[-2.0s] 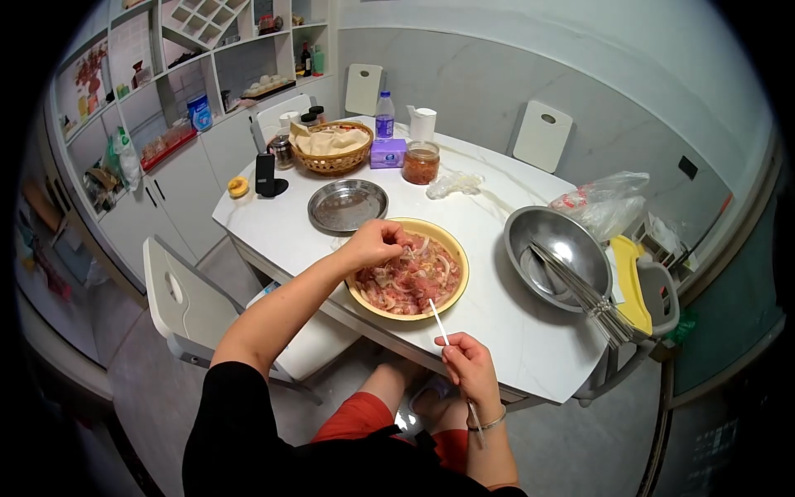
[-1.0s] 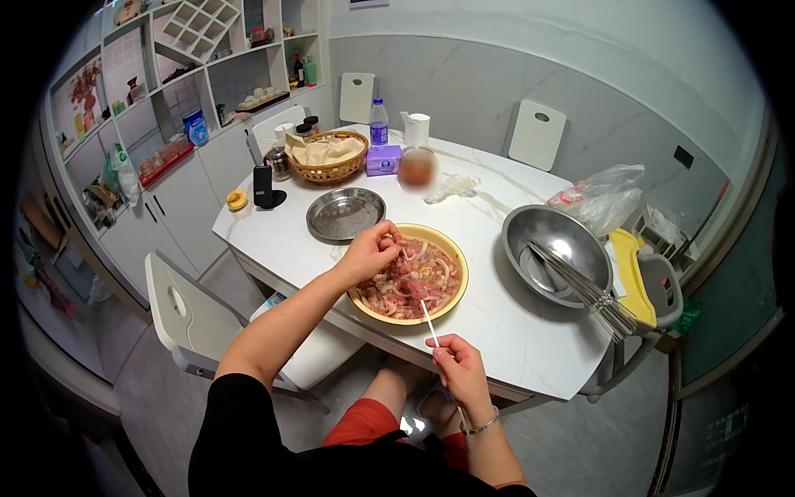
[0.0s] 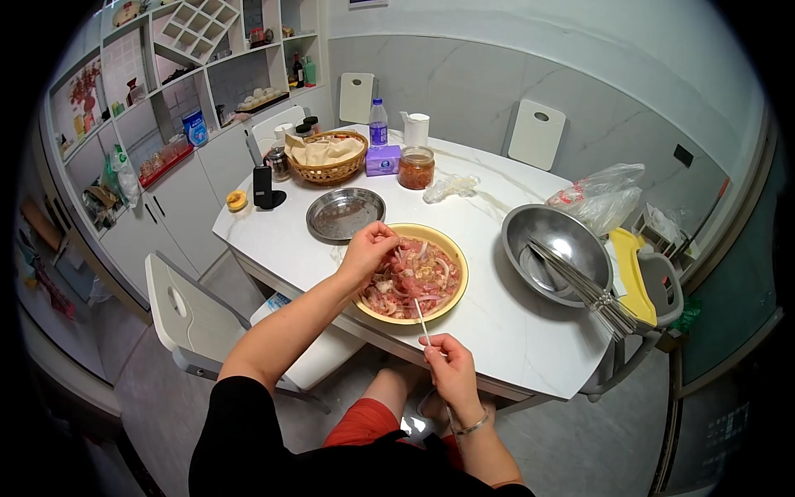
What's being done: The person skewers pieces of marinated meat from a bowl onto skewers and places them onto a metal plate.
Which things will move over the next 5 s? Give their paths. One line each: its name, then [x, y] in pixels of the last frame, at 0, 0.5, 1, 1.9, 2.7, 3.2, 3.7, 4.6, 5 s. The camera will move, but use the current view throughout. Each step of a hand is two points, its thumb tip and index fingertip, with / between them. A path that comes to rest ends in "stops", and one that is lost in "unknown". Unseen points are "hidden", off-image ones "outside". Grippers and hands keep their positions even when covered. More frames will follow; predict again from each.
left hand: [397, 238]/[395, 239] [398, 234]/[391, 236] [398, 235]/[389, 237] [400, 241]/[401, 239] [403, 237]/[406, 226] [399, 240]/[399, 237] stops

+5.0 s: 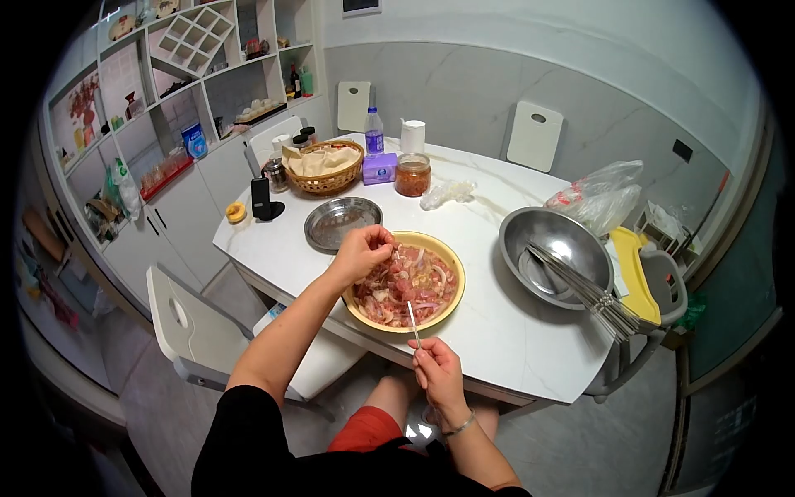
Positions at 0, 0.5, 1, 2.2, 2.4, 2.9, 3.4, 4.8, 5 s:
flat metal skewer: [416, 334] [415, 332] [416, 333] [416, 333] [413, 335] [414, 336] [415, 335] [422, 324] [426, 321]
left hand: [391, 246]/[391, 246] [395, 246]/[394, 246] [393, 243]/[392, 240] [396, 245]/[394, 239] [394, 244]/[393, 243] [389, 248]/[391, 245] [390, 256]/[390, 254] [409, 276]/[412, 276] [407, 271]/[410, 273]
right hand: [419, 349]/[412, 343] [417, 349]/[409, 341] [418, 349]/[412, 343] [418, 350]/[414, 343] [416, 350]/[413, 343] [415, 352]/[411, 344] [416, 350]/[413, 343] [424, 334]/[416, 343] [429, 326]/[421, 337]

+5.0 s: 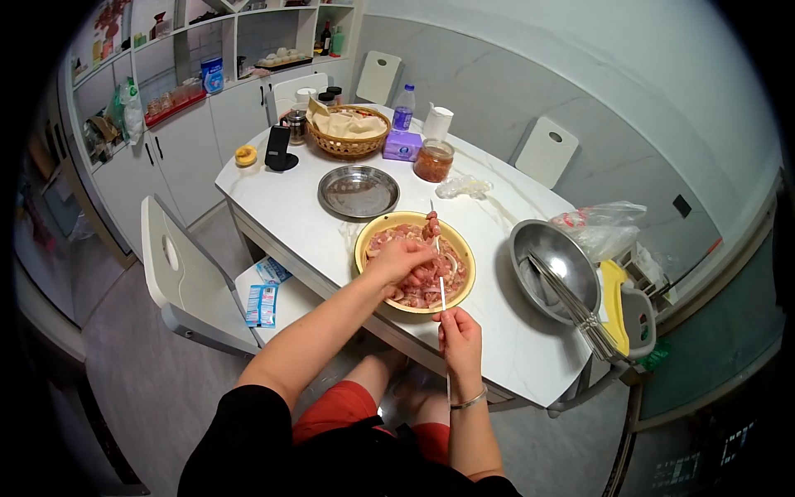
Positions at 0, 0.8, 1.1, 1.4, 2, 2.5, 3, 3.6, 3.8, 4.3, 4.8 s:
flat metal skewer: [443, 306] [431, 316] [425, 320] [428, 319] [448, 305] [431, 296] [435, 285] [431, 277] [434, 276] [450, 280] [466, 284]
large marinated meat piece: [435, 267] [427, 280] [422, 283] [426, 283] [442, 271] [423, 266] [426, 251] [426, 251] [430, 249] [425, 254] [455, 259]
marinated meat piece: [432, 226] [422, 236] [415, 241] [422, 241] [434, 224] [413, 221] [415, 210] [417, 202] [425, 201] [434, 205] [442, 210]
left hand: [433, 255]/[434, 257] [424, 242]/[423, 242] [422, 239]/[420, 240] [424, 245]/[424, 247] [425, 226]/[428, 220] [416, 228]/[420, 229] [419, 221]/[424, 224] [414, 220]/[422, 210] [406, 221]/[407, 214] [427, 245]/[424, 247] [402, 228]/[398, 229]
right hand: [446, 312]/[435, 320] [432, 328]/[426, 335] [425, 329]/[420, 336] [429, 327]/[424, 334] [450, 314]/[441, 323] [436, 311]/[427, 320] [452, 304]/[429, 303] [433, 311]/[423, 302] [433, 307]/[424, 301] unknown

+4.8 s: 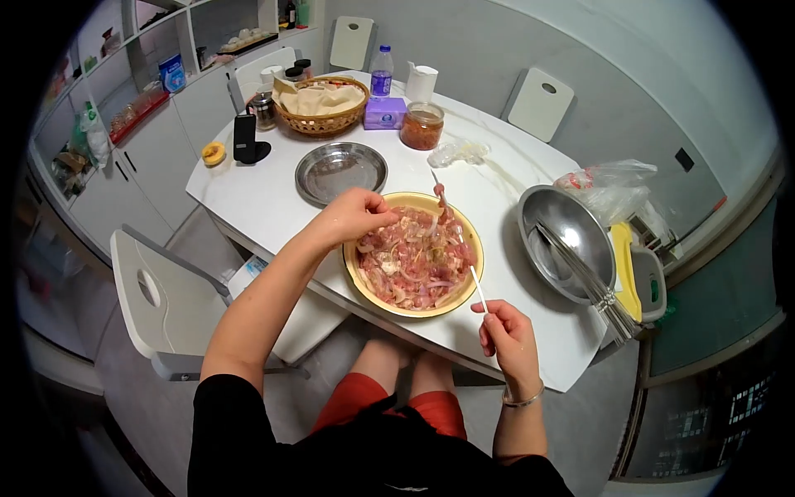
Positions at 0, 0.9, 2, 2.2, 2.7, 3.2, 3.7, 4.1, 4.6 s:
flat metal skewer: [477, 283] [479, 306] [459, 321] [457, 322] [451, 323] [458, 313] [471, 309] [483, 301] [478, 301]
large marinated meat piece: [462, 255] [468, 280] [445, 296] [442, 295] [440, 295] [447, 287] [460, 283] [472, 274] [468, 273]
marinated meat piece: [441, 196] [447, 217] [434, 273] [432, 274] [431, 273] [439, 264] [452, 261] [466, 254] [461, 253]
marinated meat piece: hidden hidden [397, 221] [396, 220] [403, 223] [425, 238] [444, 237] [457, 226] [452, 226]
left hand: [394, 220]/[390, 222] [393, 252]/[392, 243] [399, 215]/[397, 212] [398, 217]/[399, 212] [403, 218]/[402, 210] [425, 233]/[426, 230] [407, 225]/[399, 226] [406, 245]/[406, 241] [408, 261]/[407, 253]
right hand: [488, 313]/[474, 311] [487, 337]/[478, 336] [469, 344]/[458, 346] [465, 344]/[455, 346] [457, 344]/[446, 347] [464, 337]/[452, 339] [478, 333]/[465, 337] [490, 326]/[479, 330] [487, 324]/[475, 327]

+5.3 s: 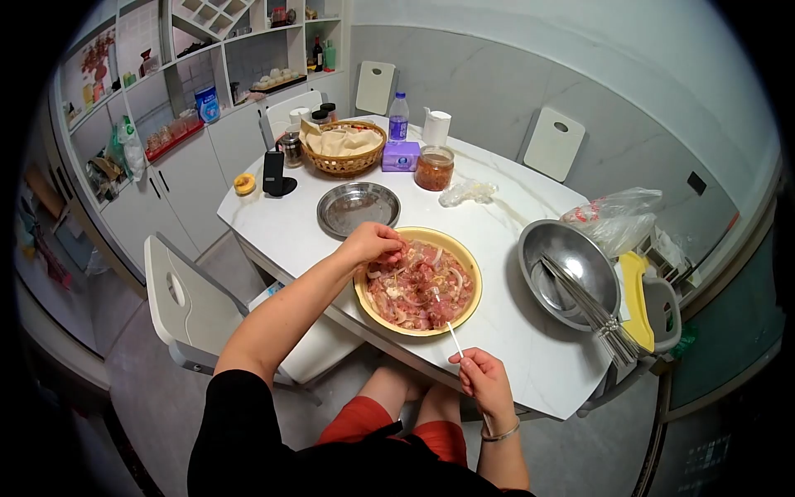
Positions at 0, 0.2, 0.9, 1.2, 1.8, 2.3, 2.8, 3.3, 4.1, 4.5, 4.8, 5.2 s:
marinated meat piece: [425, 272] [417, 278] [418, 277] [423, 273] [443, 271] [439, 272] [439, 276] [423, 284] [421, 284] [419, 286] [419, 284] [422, 278]
marinated meat piece: [393, 256] [390, 254] [398, 247] [415, 261] [440, 259] [436, 259] [435, 265] [418, 274] [416, 275] [415, 276] [415, 274] [420, 269]
marinated meat piece: hidden hidden hidden hidden [394, 263] [392, 255] [394, 255] [391, 257] [397, 253] [398, 252] [399, 250] [414, 258]
left hand: [399, 245]/[402, 245] [400, 241]/[400, 242] [402, 242]/[401, 242] [407, 256]/[407, 251] [392, 262]/[391, 258] [396, 246]/[405, 242] [400, 245]/[406, 243] [398, 250]/[403, 245] [403, 249]/[404, 246] [402, 249]/[402, 246] [402, 246]/[402, 245] [412, 255]/[412, 254]
right hand: [463, 359]/[452, 361] [458, 361]/[447, 365] [451, 362]/[441, 364] [450, 354]/[438, 357] [473, 349]/[461, 352] [471, 352]/[460, 355] [470, 357]/[459, 359] [462, 360]/[451, 364] [455, 360]/[445, 364] [448, 362]/[439, 365] [444, 361]/[433, 364] [443, 355]/[431, 358]

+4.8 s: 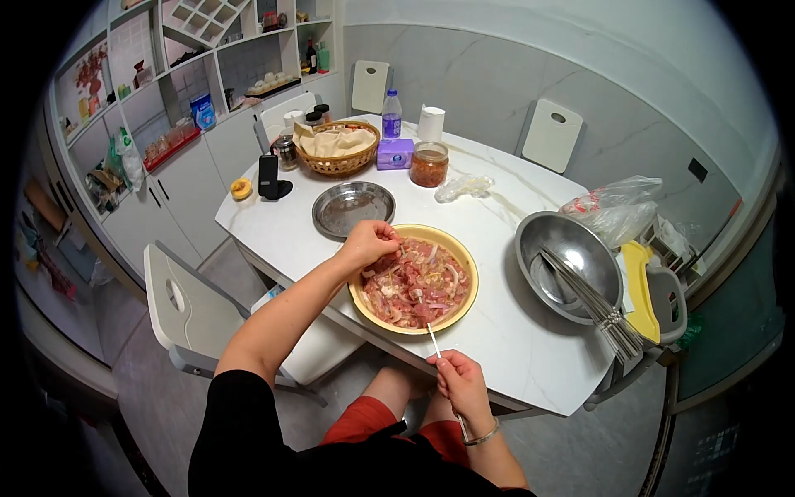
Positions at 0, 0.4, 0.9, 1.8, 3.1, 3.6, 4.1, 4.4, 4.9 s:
flat metal skewer: [435, 342] [434, 334] [464, 325] hidden [445, 341] [438, 340] [430, 338] [440, 329] [465, 322]
large marinated meat piece: [424, 314] [424, 307] [451, 300] hidden [432, 314] [427, 314] [420, 310] [429, 303] [455, 295]
marinated meat piece: [416, 294] [418, 287] [444, 279] hidden [423, 293] [420, 294] [415, 290] [421, 283] [447, 276]
marinated meat piece: [411, 282] [414, 276] [440, 267] hidden [417, 279] [414, 280] [412, 277] [415, 271] [441, 263]
marinated meat piece: [407, 272] [412, 267] [437, 258] hidden [412, 269] [411, 269] [409, 267] [411, 261] [437, 253]
marinated meat piece: [393, 248] [407, 256] [434, 248] hidden [408, 260] [407, 261] [407, 258] [408, 254] [434, 245]
marinated meat piece: hidden hidden hidden [383, 259] [391, 248] [396, 246] [400, 248] [404, 244] [431, 238]
right hand: [439, 359]/[429, 363] [438, 353]/[426, 356] [469, 348]/[458, 351] unknown

